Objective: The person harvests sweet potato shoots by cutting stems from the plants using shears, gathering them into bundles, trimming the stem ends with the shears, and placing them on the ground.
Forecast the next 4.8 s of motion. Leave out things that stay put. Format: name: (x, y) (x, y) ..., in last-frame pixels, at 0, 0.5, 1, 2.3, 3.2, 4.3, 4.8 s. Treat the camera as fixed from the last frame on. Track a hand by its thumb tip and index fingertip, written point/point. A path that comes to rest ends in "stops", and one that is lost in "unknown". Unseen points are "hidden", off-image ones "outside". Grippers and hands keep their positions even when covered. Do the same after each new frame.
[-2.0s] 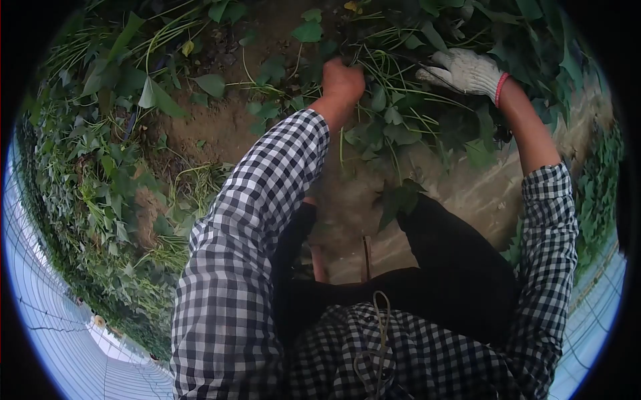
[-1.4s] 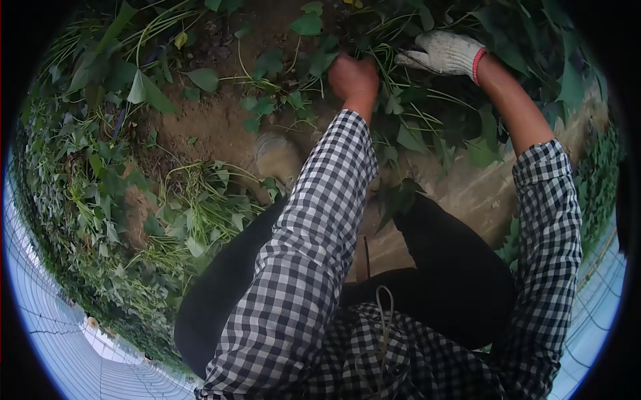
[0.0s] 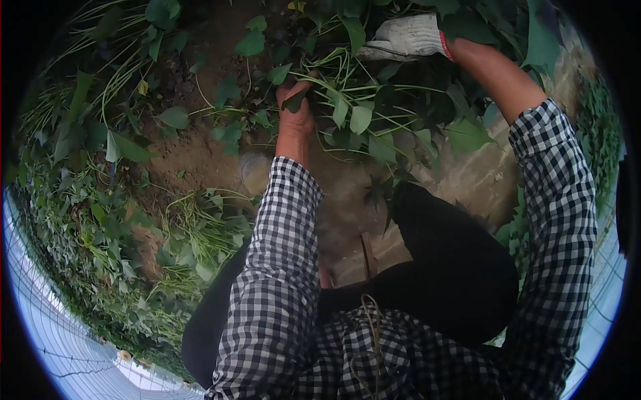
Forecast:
dark metal shears: (353, 52) (346, 53) (446, 80) (299, 84) hidden outside outside
thick bundle of green sweet potato shoots: (346, 90) (350, 95) (305, 172) (339, 143) (457, 54) (340, 9) (380, 32)
left hand: (312, 77)/(302, 63) (321, 78)/(314, 64) (267, 148)/(272, 133) (321, 146)/(313, 125) (442, 23)/(447, 7) outside (353, 3)/outside
right hand: (367, 47)/(388, 39) (362, 52)/(374, 41) (461, 107)/(461, 114) (345, 56)/(343, 69) (448, 31)/(442, 34) outside outside

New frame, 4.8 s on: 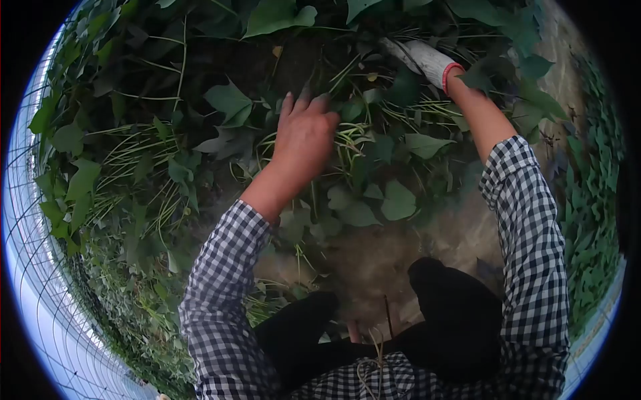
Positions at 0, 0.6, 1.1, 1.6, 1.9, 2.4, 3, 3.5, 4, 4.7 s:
dark metal shears: (379, 36) (350, 44) (350, 42) (329, 52) (322, 42) (324, 46) (346, 49) (378, 86) stops
thick bundle of green sweet potato shoots: (355, 152) (372, 91) (372, 85) (346, 87) (347, 88) (349, 86) (322, 116) (360, 314) (366, 154) (378, 141)
left hand: (323, 130)/(331, 115) (333, 71)/(327, 67) (333, 67)/(327, 61) (306, 75)/(301, 72) (304, 66)/(297, 52) (308, 65)/(298, 54) (299, 93)/(288, 76) (355, 293)/(351, 290) (344, 119)/(343, 112) (352, 114)/(355, 99)
right hand: (375, 48)/(381, 51) (376, 50)/(366, 44) (361, 46)/(356, 41) (347, 54)/(366, 61) (327, 45)/(357, 68) (337, 55)/(338, 59) (356, 53)/(369, 72) (384, 92)/(394, 114) (394, 99)/(400, 120) (386, 99)/(402, 129)

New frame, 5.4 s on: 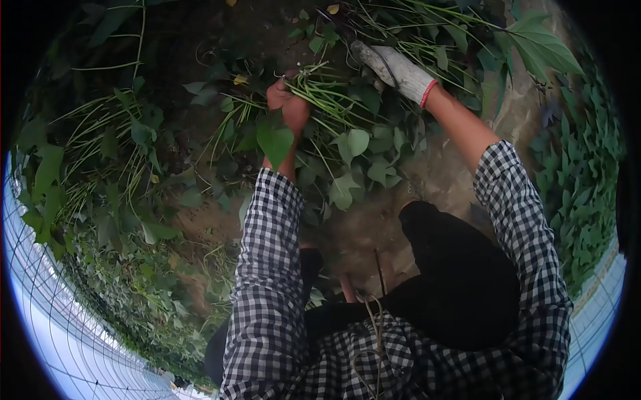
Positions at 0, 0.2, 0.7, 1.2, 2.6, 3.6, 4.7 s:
dark metal shears: (349, 40) (347, 32) (351, 29) (349, 37) (325, 49) (379, 32) (372, 36)
thick bundle of green sweet potato shoots: (330, 108) (328, 110) (341, 118) (340, 120) (341, 129) (368, 122) (389, 82)
left hand: (308, 79)/(307, 68) (308, 86)/(306, 73) (324, 93)/(324, 81) (323, 94)/(325, 86) (330, 104)/(331, 98) (355, 97)/(357, 86) (353, 58)/(352, 50)
right hand: (354, 49)/(362, 69) (346, 67)/(355, 68) (341, 61)/(338, 53) (341, 79)/(343, 64) (337, 77)/(343, 65) (399, 44)/(408, 62) (396, 36)/(409, 33)

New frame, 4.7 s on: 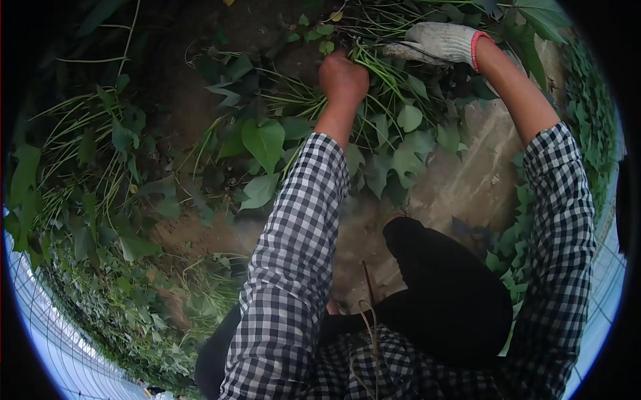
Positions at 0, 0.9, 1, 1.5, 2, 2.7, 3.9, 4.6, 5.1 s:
dark metal shears: (379, 44) (371, 36) (371, 34) (383, 44) (363, 47) (358, 40) (362, 13) (358, 51) (242, 190)
thick bundle of green sweet potato shoots: (389, 92) (376, 89) (374, 89) (369, 92) (363, 95) (338, 129) (354, 120) (377, 96) (282, 214)
left hand: (354, 65)/(353, 56) (342, 69)/(338, 69) (341, 69)/(336, 69) (340, 69)/(334, 60) (331, 73)/(327, 64) (316, 108)/(314, 89) (330, 105)/(330, 91) (340, 135)/(332, 106) (217, 347)/(194, 323)
right hand: (404, 47)/(415, 44) (382, 45)/(406, 38) (381, 47)/(405, 38) (398, 51)/(416, 52) (369, 58)/(402, 59) (368, 42)/(379, 83) (376, 43)/(392, 26) (375, 99)/(365, 57) (267, 222)/(240, 162)

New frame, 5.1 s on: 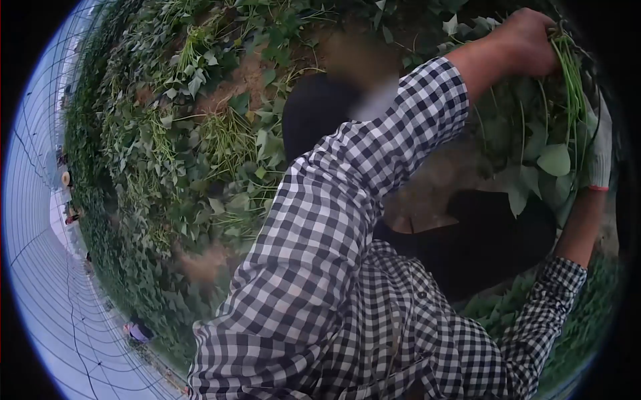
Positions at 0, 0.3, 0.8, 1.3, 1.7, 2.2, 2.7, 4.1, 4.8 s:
dark metal shears: (591, 80) hidden (544, 66) (537, 47) (497, 52) (454, 65) (482, 75) (522, 104) (574, 117)
thick bundle of green sweet potato shoots: (566, 100) (347, 0) (183, 89) (159, 143) (159, 143) (159, 143) (159, 143) hidden hidden
low reddish wooden stool: (401, 228) (401, 228) (401, 228) hidden hidden hidden hidden (488, 180) (509, 203)
left hand: (536, 67)/(523, 46) outside (225, 53)/(228, 48) (295, 33)/(295, 21) (336, 203)/(335, 197) (321, 243)/(319, 239) (325, 234)/(322, 228) (410, 165)/(401, 163) (447, 63)/(437, 57)
right hand: (579, 91)/(574, 75) (579, 80)/(573, 64) (535, 80)/(536, 72) (533, 69)/(534, 66) (495, 63)/(496, 55) (465, 74)/(469, 62) (500, 94)/(504, 83) (528, 112)/(526, 106) (578, 126)/(571, 133)

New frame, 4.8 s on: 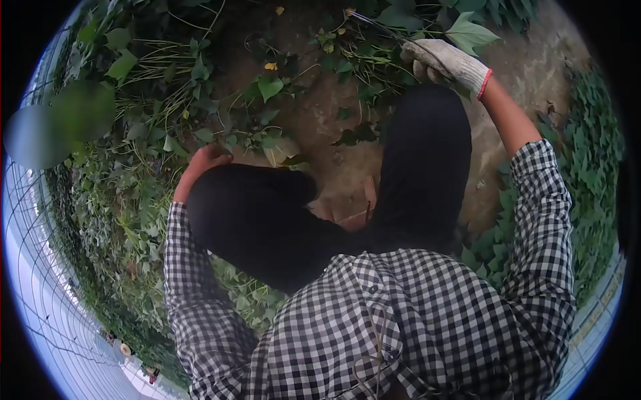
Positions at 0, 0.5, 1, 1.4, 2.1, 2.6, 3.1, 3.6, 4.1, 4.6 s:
dark metal shears: (399, 37) (392, 38) (374, 57) (370, 70) (381, 74) (354, 325) (387, 84) (386, 80) (374, 75) (391, 74)
small bunch of thin sweet potato shoots: (373, 68) (373, 68) (373, 68) (373, 68) (373, 68) (336, 334) (346, 112) (339, 118) (340, 115) (344, 110)
left hand: (231, 162)/(227, 155) (356, 91)/(357, 84) (324, 75)/(331, 68) (315, 73)/(313, 69) (338, 71)/(335, 72) (340, 309)/(339, 303) (360, 114)/(361, 113) (341, 94)/(338, 90) (342, 91)/(346, 90) (347, 85)/(349, 82)
right hand: (411, 44)/(411, 59) (391, 37)/(386, 50) (384, 62)/(387, 76) (386, 74)/(391, 89) (388, 77)/(394, 100) (354, 334)/(362, 327) (409, 121)/(418, 141) (401, 90)/(405, 88) (383, 85)/(396, 87) (410, 86)/(408, 78)

